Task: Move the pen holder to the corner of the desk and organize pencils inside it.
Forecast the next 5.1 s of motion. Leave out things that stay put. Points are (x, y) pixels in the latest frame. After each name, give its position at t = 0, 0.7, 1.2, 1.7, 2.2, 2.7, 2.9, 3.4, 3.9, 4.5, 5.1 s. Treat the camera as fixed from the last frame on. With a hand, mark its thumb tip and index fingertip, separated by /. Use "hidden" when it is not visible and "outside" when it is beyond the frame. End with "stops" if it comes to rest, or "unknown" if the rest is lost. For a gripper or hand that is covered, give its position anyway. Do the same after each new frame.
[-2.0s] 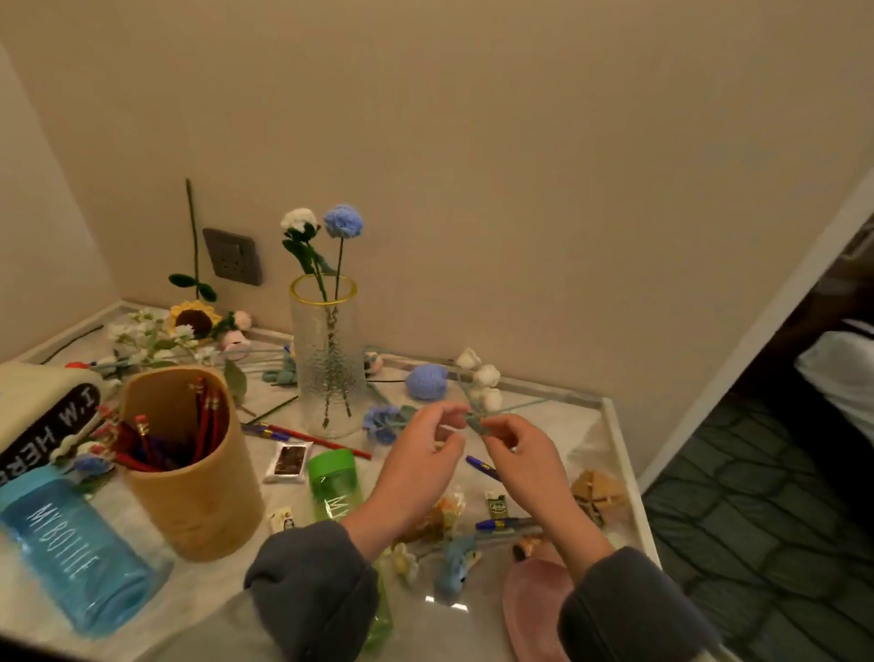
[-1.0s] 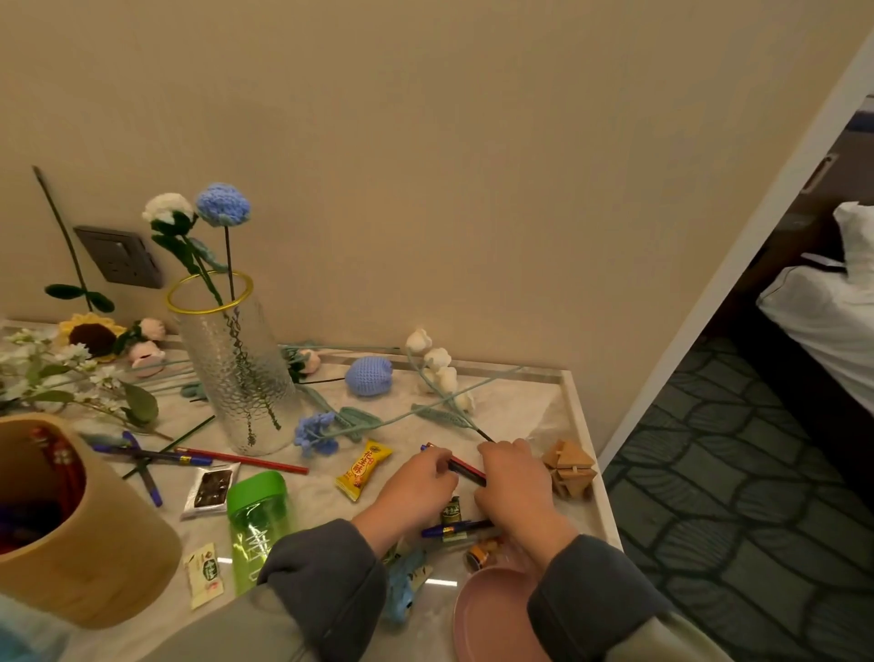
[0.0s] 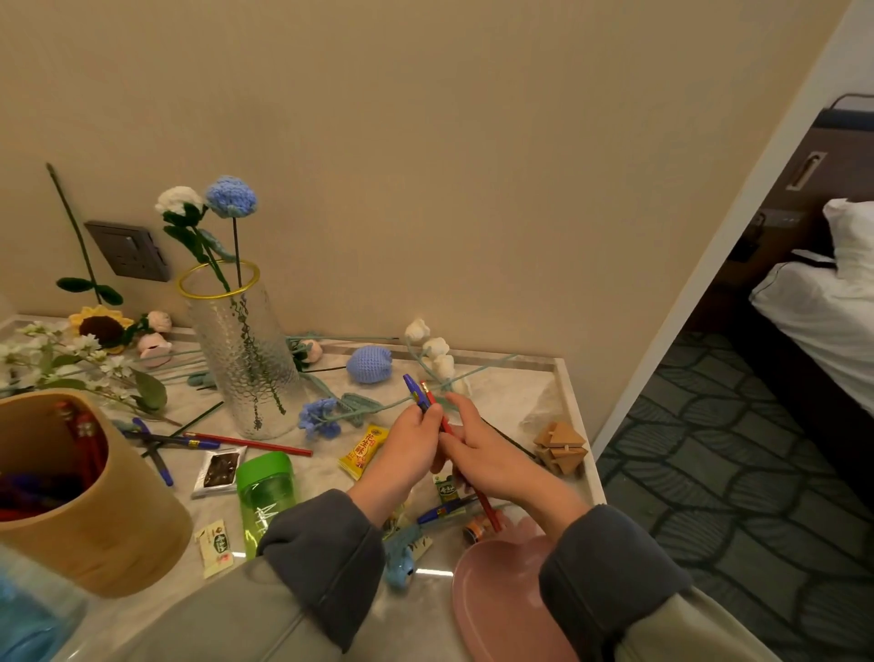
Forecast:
tan pen holder: (85, 497) (85, 497) (85, 497) (85, 497) (85, 497) (85, 497) (72, 509) (57, 479) outside outside outside
blue pen: (426, 407) (410, 420) (369, 381) (64, 308) outside hidden hidden hidden hidden hidden hidden
red pencil: (462, 461) (436, 477) (392, 423) (134, 348) hidden hidden hidden hidden hidden hidden hidden
blue pen: (445, 509) (442, 506) (394, 396) (108, 321) outside hidden hidden hidden hidden hidden hidden
left hand: (437, 403)/(446, 427) (421, 418)/(427, 410) (380, 371)/(392, 365) (107, 304)/(120, 278) (13, 405)/outside outside outside (2, 463)/outside outside outside outside
right hand: (437, 428)/(438, 393) (477, 491)/(462, 486) (400, 405)/(396, 396) (147, 352)/(130, 330) (43, 436)/(19, 421) (104, 430)/(98, 400) (66, 466)/(90, 419) (54, 432)/(51, 402) outside outside outside

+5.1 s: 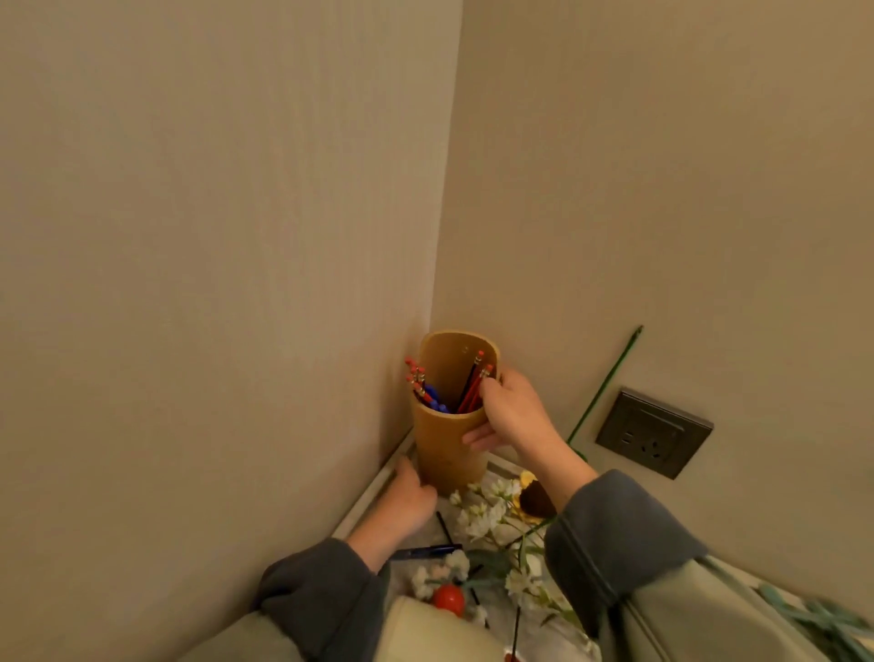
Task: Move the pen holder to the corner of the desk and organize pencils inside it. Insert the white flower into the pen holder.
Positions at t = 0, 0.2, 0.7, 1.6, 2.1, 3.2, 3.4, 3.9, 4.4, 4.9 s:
blue pen: (426, 551) (426, 551) (426, 551) hidden hidden outside outside outside outside outside
pair of blue pens: outside outside outside outside outside outside outside outside (725, 644) (668, 625)
left hand: (427, 484)/(407, 451) (433, 492)/(416, 455) (440, 505)/(426, 462) (436, 568)/(448, 527) (429, 574)/(435, 559) outside outside outside outside outside/(729, 641)
right hand: (487, 382)/(477, 385) (495, 380)/(485, 388) (490, 386)/(480, 393) (493, 453)/(495, 436) (511, 504)/(510, 483) outside outside outside outside outside

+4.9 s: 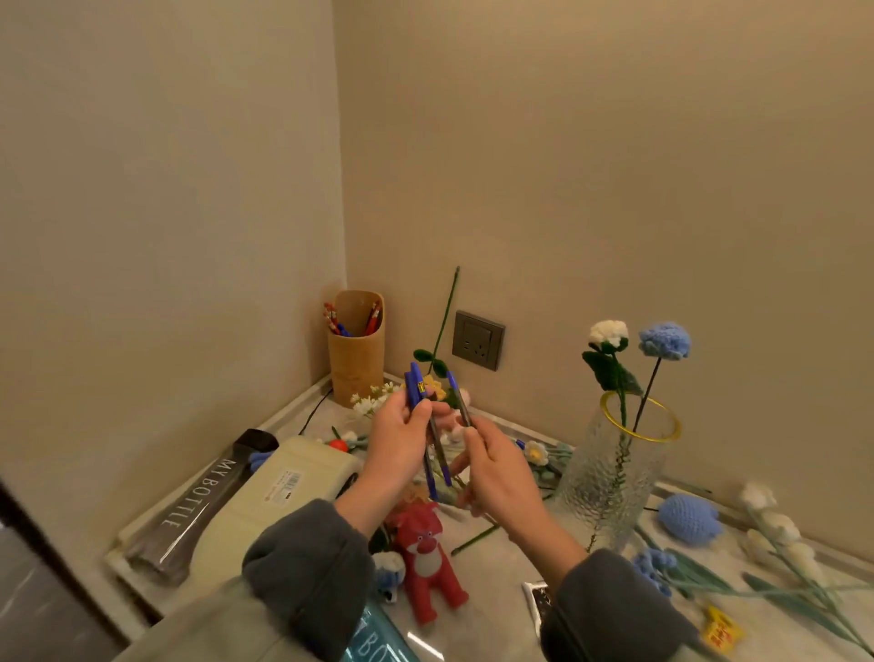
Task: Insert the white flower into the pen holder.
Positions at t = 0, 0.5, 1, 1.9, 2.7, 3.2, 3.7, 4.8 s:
blue pen: (421, 430) (350, 347) (340, 263) hidden hidden hidden hidden hidden
pair of blue pens: (444, 416) (365, 341) (346, 262) hidden hidden hidden hidden hidden
red pencil: (564, 556) (564, 556) (564, 556) (564, 556) (564, 556) (581, 571) (582, 568) (683, 603)
left hand: (427, 397)/(435, 385) (359, 336)/(367, 321) (352, 257)/(359, 247) (360, 300)/(372, 278) (531, 498)/(549, 484) (564, 572)/(562, 548) (556, 566)/(566, 561) (643, 539)/(664, 556)
right hand: (466, 424)/(451, 412) (363, 362)/(359, 361) (351, 257)/(338, 253) (397, 327)/(392, 308) (562, 522)/(551, 509) (598, 585)/(597, 593) (608, 584)/(604, 571) (726, 643)/(713, 637)

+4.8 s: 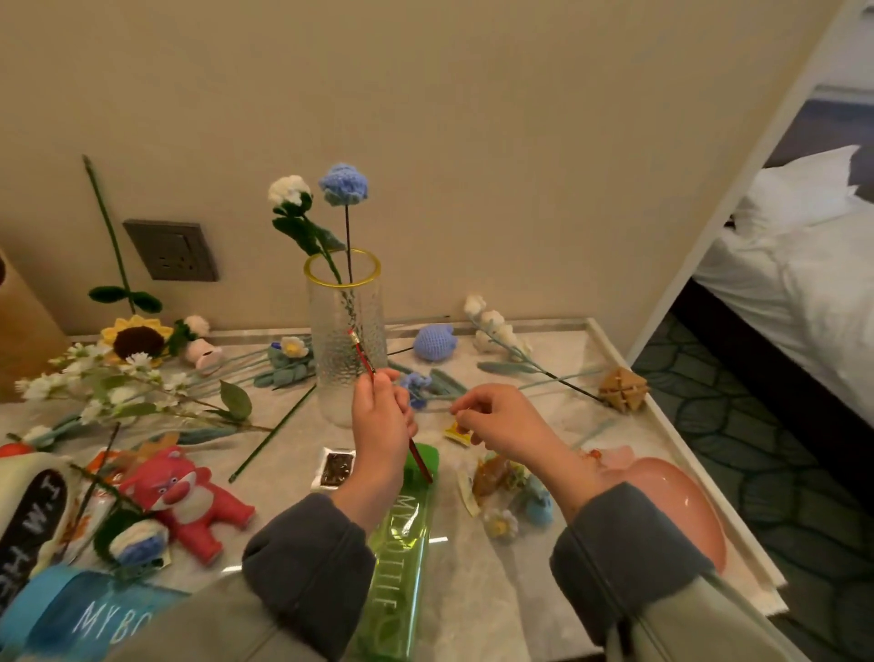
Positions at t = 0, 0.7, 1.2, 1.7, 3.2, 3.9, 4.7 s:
red pencil: (391, 405) (199, 393) outside outside hidden hidden hidden
white blossom sprig: (120, 386) (120, 386) (120, 386) (120, 386) (120, 386) (116, 399) outside
left hand: (383, 374)/(400, 378) (185, 342)/(219, 353) outside outside (53, 372)/(72, 367) (99, 394)/(90, 408) outside
right hand: (460, 415)/(451, 416) (235, 337)/(219, 338) outside outside (131, 365)/(130, 355) (136, 400)/(136, 397) outside

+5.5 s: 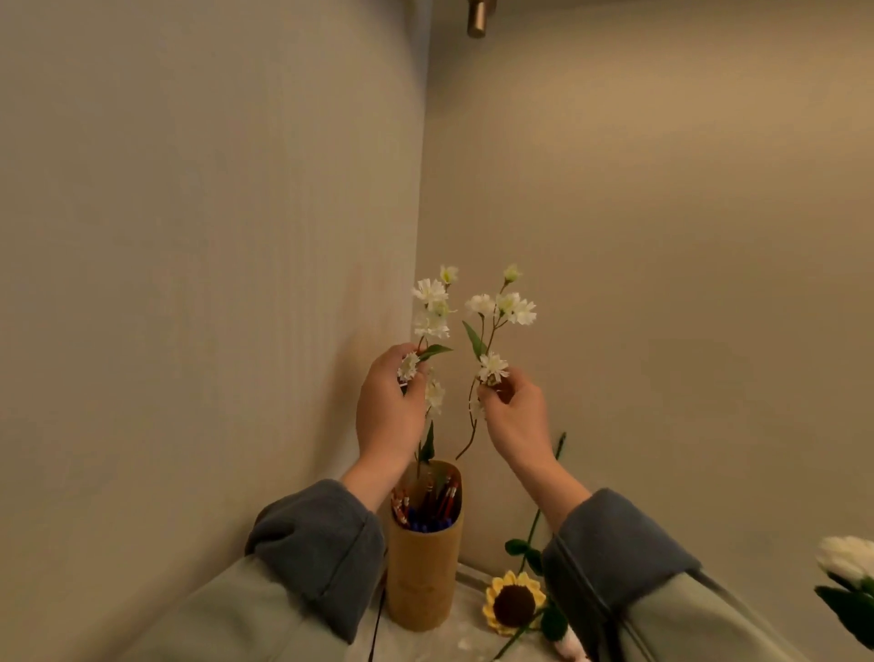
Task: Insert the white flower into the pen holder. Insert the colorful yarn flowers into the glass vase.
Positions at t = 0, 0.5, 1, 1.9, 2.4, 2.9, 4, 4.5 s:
white blossom sprig: (462, 348) (442, 395) (431, 433) (411, 454) stops
blue yarn rose with leaf: outside outside outside outside outside outside (491, 503) (491, 507)
left hand: (422, 360)/(423, 345) (412, 410)/(410, 393) (414, 449)/(407, 430) outside (368, 644)/(403, 634) (396, 576)/(421, 553) (508, 581)/(512, 602) (500, 585)/(507, 597)
right hand: (481, 380)/(477, 372) (453, 433)/(446, 429) (448, 469)/(457, 448) outside outside (423, 607)/(416, 603) outside outside/(523, 650)

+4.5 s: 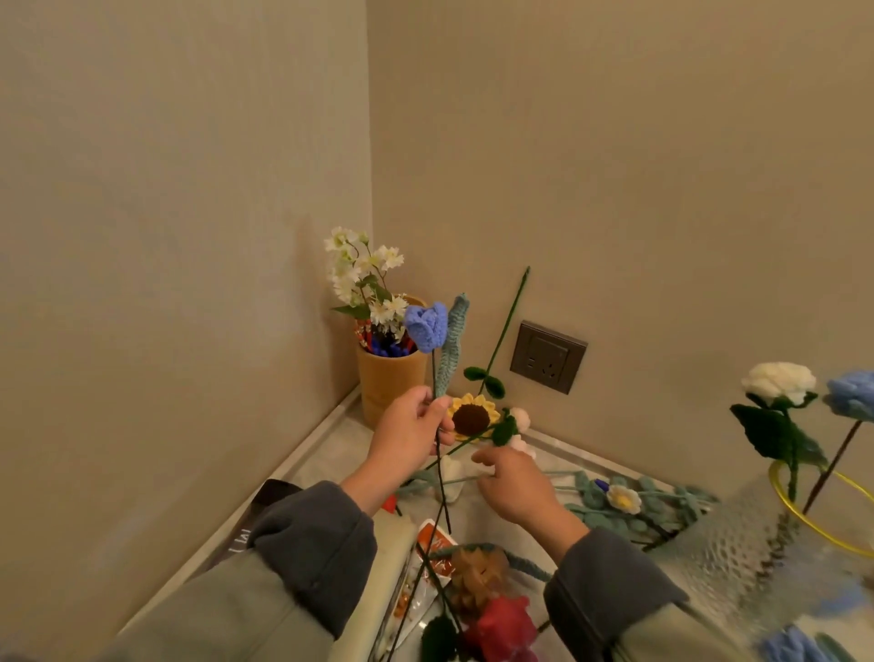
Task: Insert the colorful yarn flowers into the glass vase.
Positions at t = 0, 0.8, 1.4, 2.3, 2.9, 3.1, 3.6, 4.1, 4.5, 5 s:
blue yarn rose with leaf: (427, 328) (419, 283) (571, 244) (851, 299) (742, 409) (776, 441) (788, 451) stops
white and pink yarn bellflower stem: hidden (430, 336) (699, 229) outside outside outside outside outside outside hidden
left hand: (443, 398)/(449, 408) (457, 367)/(467, 381) (603, 357)/(617, 353) (837, 410)/(860, 413) (779, 466)/(769, 473) (767, 462)/(762, 479) (672, 465)/(671, 452) (491, 451)/(491, 432) (452, 454)/(459, 430) (468, 440)/(467, 445)
right hand: (482, 472)/(469, 451) (507, 419)/(501, 424) (657, 391)/(643, 401) outside outside/(857, 508) (848, 503)/(814, 533) (849, 581)/outside (558, 480)/(550, 469) (504, 475)/(497, 464) (428, 511)/(443, 521)

